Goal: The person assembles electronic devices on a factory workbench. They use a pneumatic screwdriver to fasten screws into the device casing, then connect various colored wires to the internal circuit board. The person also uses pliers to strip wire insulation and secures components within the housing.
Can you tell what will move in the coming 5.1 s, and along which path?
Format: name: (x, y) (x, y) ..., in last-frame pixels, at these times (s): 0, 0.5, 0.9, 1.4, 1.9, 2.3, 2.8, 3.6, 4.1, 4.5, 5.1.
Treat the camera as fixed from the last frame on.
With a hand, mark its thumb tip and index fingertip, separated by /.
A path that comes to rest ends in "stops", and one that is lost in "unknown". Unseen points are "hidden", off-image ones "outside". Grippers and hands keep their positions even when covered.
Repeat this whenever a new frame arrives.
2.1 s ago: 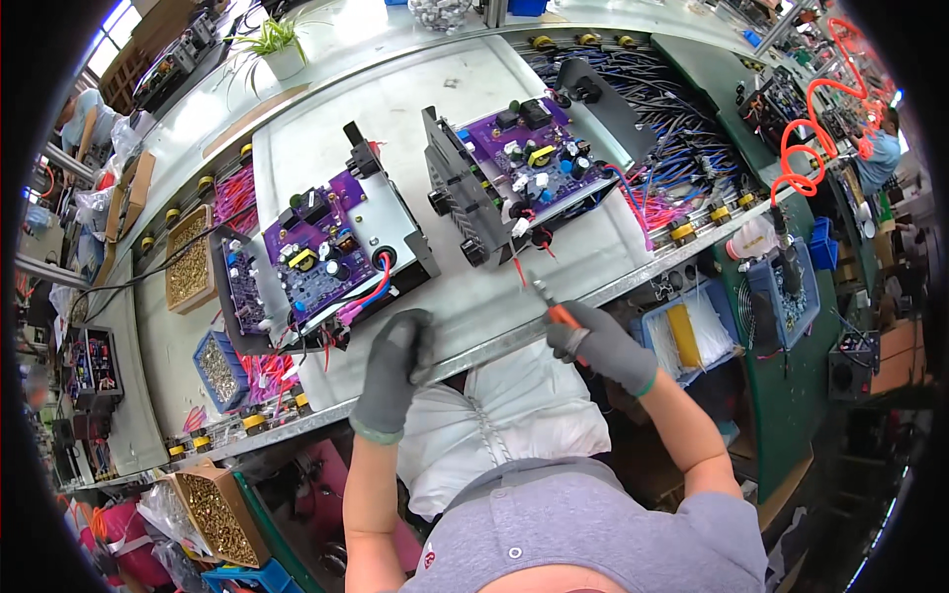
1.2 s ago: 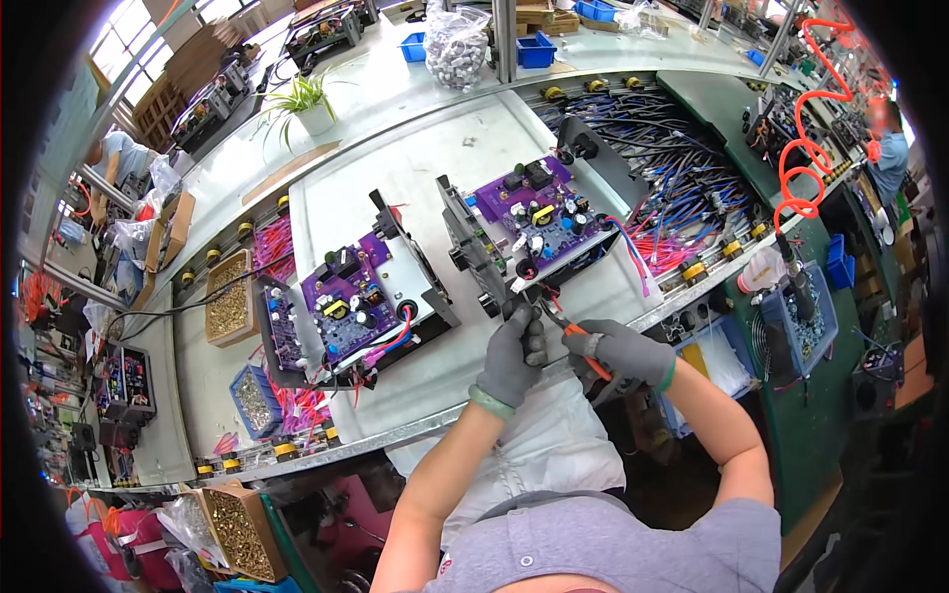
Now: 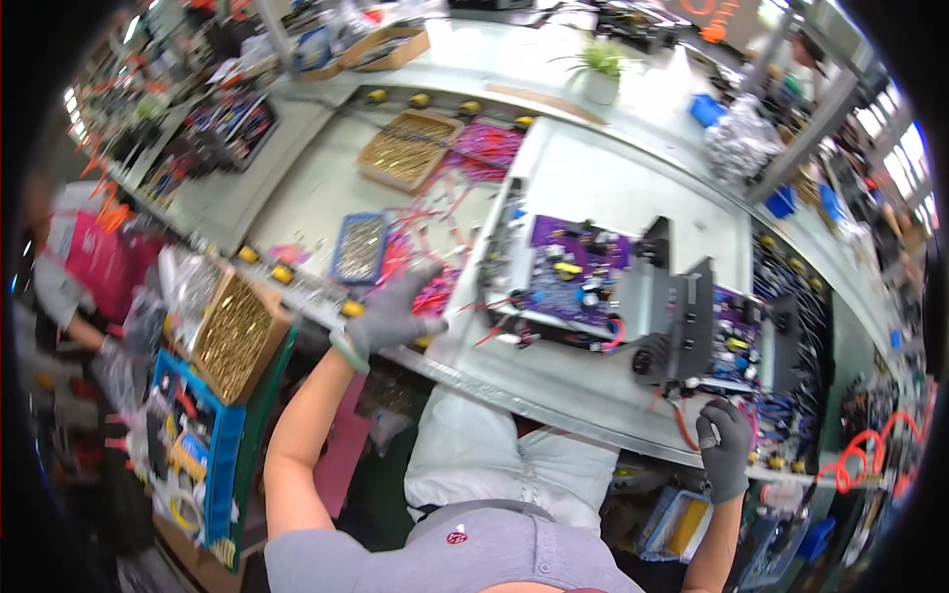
orange-handled pliers: (685, 420) (719, 429) stops
metal chassis with purple circuit board: (575, 277) (594, 295) (630, 297) stops
left hand: (444, 324)/(438, 267) (513, 329)/(511, 317) (527, 334)/(535, 303) (625, 237)/(626, 216) (622, 238)/(618, 229) (619, 234)/(618, 226) (621, 234)/(622, 226) (617, 231)/(618, 220) (620, 233)/(621, 227) (611, 231)/(609, 222) (660, 312)/(659, 289)
right hand: (702, 420)/(708, 412) (742, 346)/(754, 314) (670, 261)/(671, 261) (681, 255)/(677, 247) (681, 262)/(668, 254) (684, 266)/(681, 265) (686, 271)/(682, 270) (678, 261)/(675, 257) (682, 304)/(673, 278) (681, 358)/(665, 331) (651, 327)/(665, 313)

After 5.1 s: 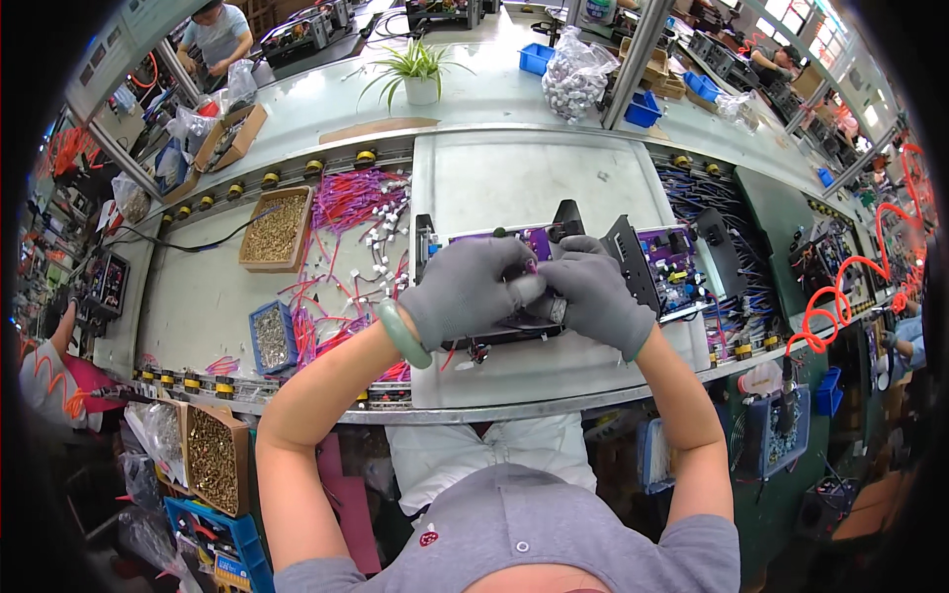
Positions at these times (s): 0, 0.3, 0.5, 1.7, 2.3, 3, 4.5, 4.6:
left hand: (530, 287)/(523, 265) (532, 275)/(530, 263) (511, 280)/(507, 267) (524, 278)/(510, 268) (532, 277)/(512, 253) (475, 256)/(471, 250) (551, 249)/(538, 268) (550, 249)/(534, 261)
right hand: (532, 301)/(540, 283) (534, 301)/(540, 286) (536, 284)/(538, 271) (536, 275)/(538, 266) (549, 272)/(553, 274) (553, 279)/(552, 277) (550, 264)/(556, 263) (551, 265)/(558, 266)

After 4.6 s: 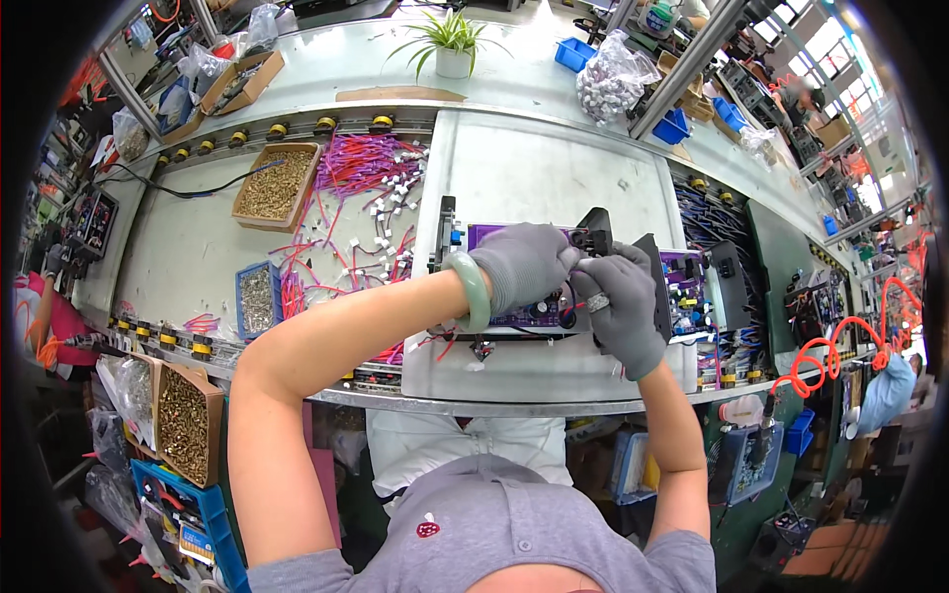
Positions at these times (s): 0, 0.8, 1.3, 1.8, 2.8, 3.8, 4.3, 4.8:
left hand: (573, 253)/(552, 261) (491, 237)/(496, 228) (475, 240)/(473, 221) (484, 359)/(493, 371) (467, 245)/(449, 245) (472, 220)/(462, 232) (440, 224)/(440, 201) (463, 242)/(465, 230)
right hand: (575, 271)/(581, 273) (582, 276)/(576, 278) (574, 259)/(571, 253) (535, 355)/(539, 352) (465, 335)/(467, 317) (465, 311)/(469, 303) (463, 247)/(454, 260) (470, 255)/(468, 247)

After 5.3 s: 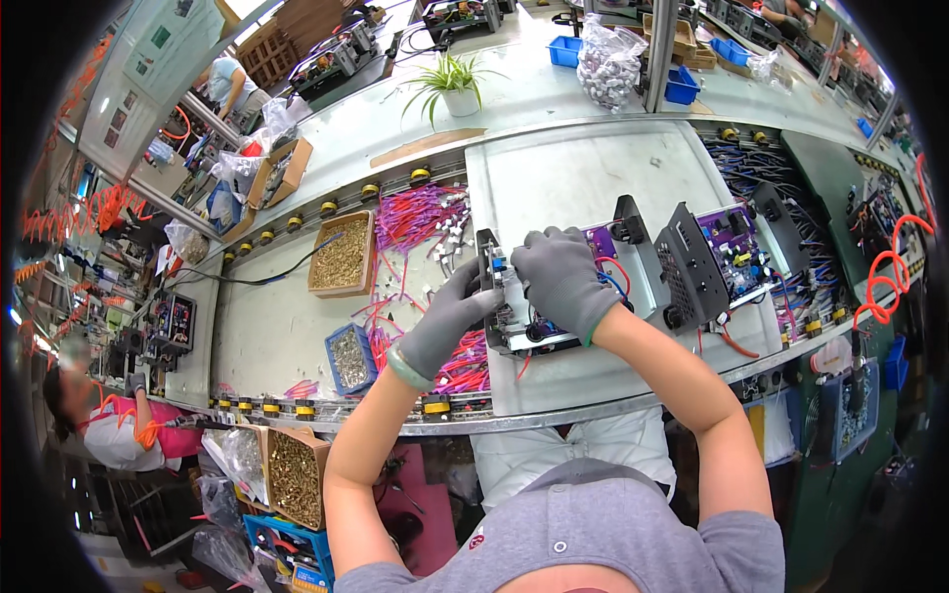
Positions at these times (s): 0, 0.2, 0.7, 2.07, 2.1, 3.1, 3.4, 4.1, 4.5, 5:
short white ribbon cable: hidden hidden hidden hidden hidden (412, 272) (485, 220) (537, 285) (539, 282) (524, 295)
left hand: (500, 294)/(503, 265) (498, 297)/(498, 264) (499, 299)/(501, 269) (510, 304)/(496, 272) (511, 304)/(496, 273) (428, 264)/(425, 268) (481, 221)/(484, 212) (545, 271)/(537, 266) (548, 277)/(536, 271) (547, 240)/(537, 242)
right hand: (539, 278)/(529, 269) (540, 282)/(531, 274) (530, 284)/(524, 277) (523, 269)/(523, 271) (522, 269)/(524, 271) (610, 270)/(599, 259) (613, 276)/(602, 261) stops

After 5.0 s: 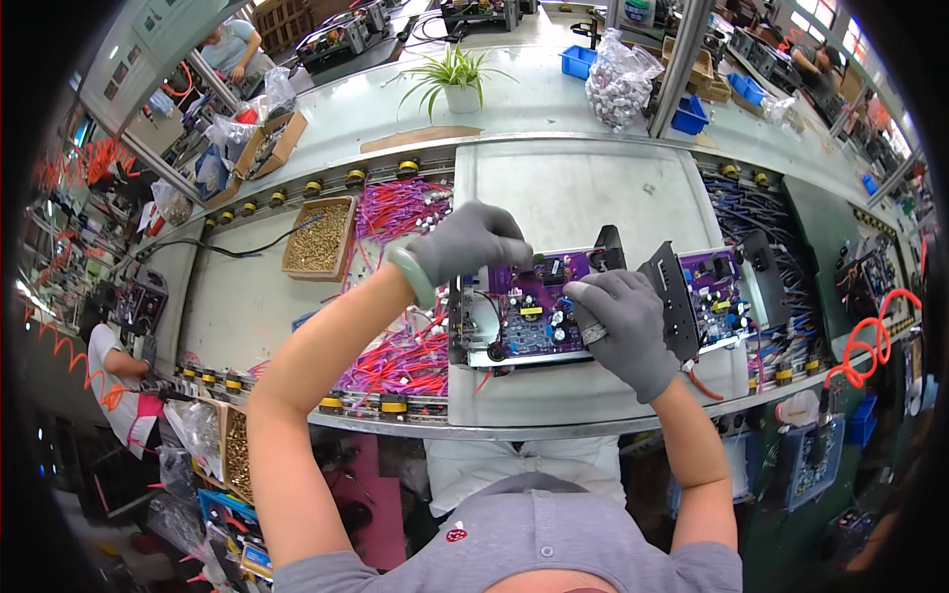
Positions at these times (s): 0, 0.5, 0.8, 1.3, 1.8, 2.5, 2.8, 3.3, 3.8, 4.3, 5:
short white ribbon cable: (491, 311) (490, 296) (494, 310) (502, 313) (504, 316) (511, 314) hidden hidden hidden hidden hidden
red wire with purple terminal sleeves: hidden hidden hidden hidden hidden hidden hidden hidden (403, 335) (353, 294) (573, 252)
red wire with purple terminal sleeves: hidden hidden hidden hidden hidden hidden hidden hidden (404, 338) (355, 298) (577, 258)
left hand: (521, 260)/(512, 259) (469, 274)/(489, 256) (464, 293)/(457, 274) (468, 295)/(461, 273) (467, 296)/(458, 271) (467, 281)/(474, 266) (413, 243)/(395, 235) (394, 274)/(391, 272) (396, 349)/(393, 339) (351, 296)/(349, 290) (542, 272)/(545, 277)
right hand: (582, 308)/(573, 290) (498, 290)/(489, 277) (504, 274)/(497, 267) (509, 275)/(504, 269) (512, 278)/(504, 268) (516, 285)/(501, 258) (626, 296)/(617, 267) (634, 293)/(620, 269) (634, 290)/(622, 268) (625, 288)/(624, 260) (570, 250)/(565, 249)

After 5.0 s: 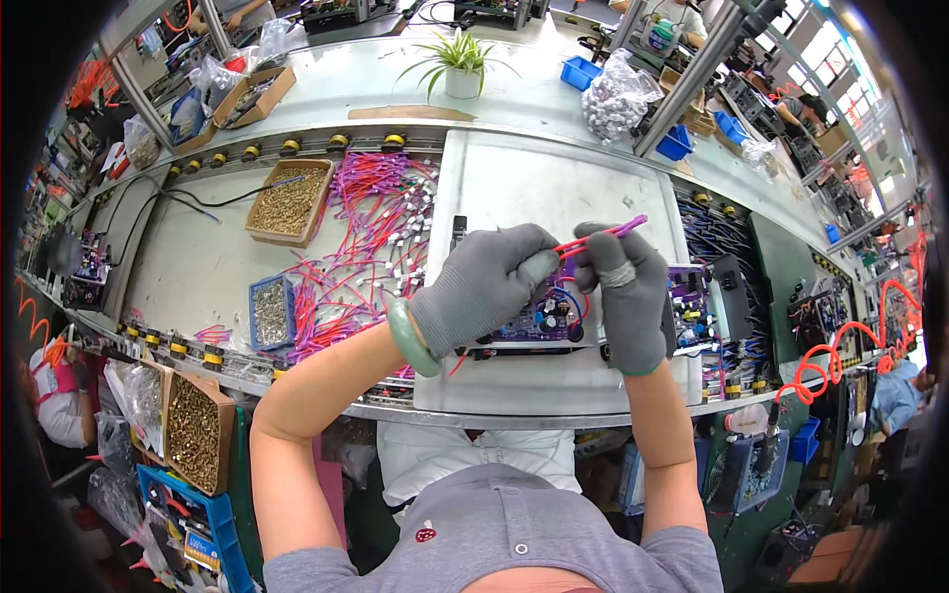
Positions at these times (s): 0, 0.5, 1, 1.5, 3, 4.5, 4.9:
red wire with purple terminal sleeves: (581, 243) (561, 214) (549, 262) (550, 264) (552, 271) hidden hidden
red wire with purple terminal sleeves: (584, 249) (585, 283) (588, 286) (587, 286) (552, 308) hidden hidden
left hand: (550, 257)/(548, 264) (542, 243)/(538, 236) (541, 283)/(541, 280) (543, 283)/(540, 279) (544, 289)/(528, 280) (551, 268)/(548, 264) (579, 261)/(569, 258)
right hand: (583, 240)/(572, 239) (576, 284)/(579, 277) (571, 285)/(578, 280) (575, 287)/(582, 280) (563, 295)/(562, 290) (567, 256)/(574, 252) (593, 258)/(596, 256)

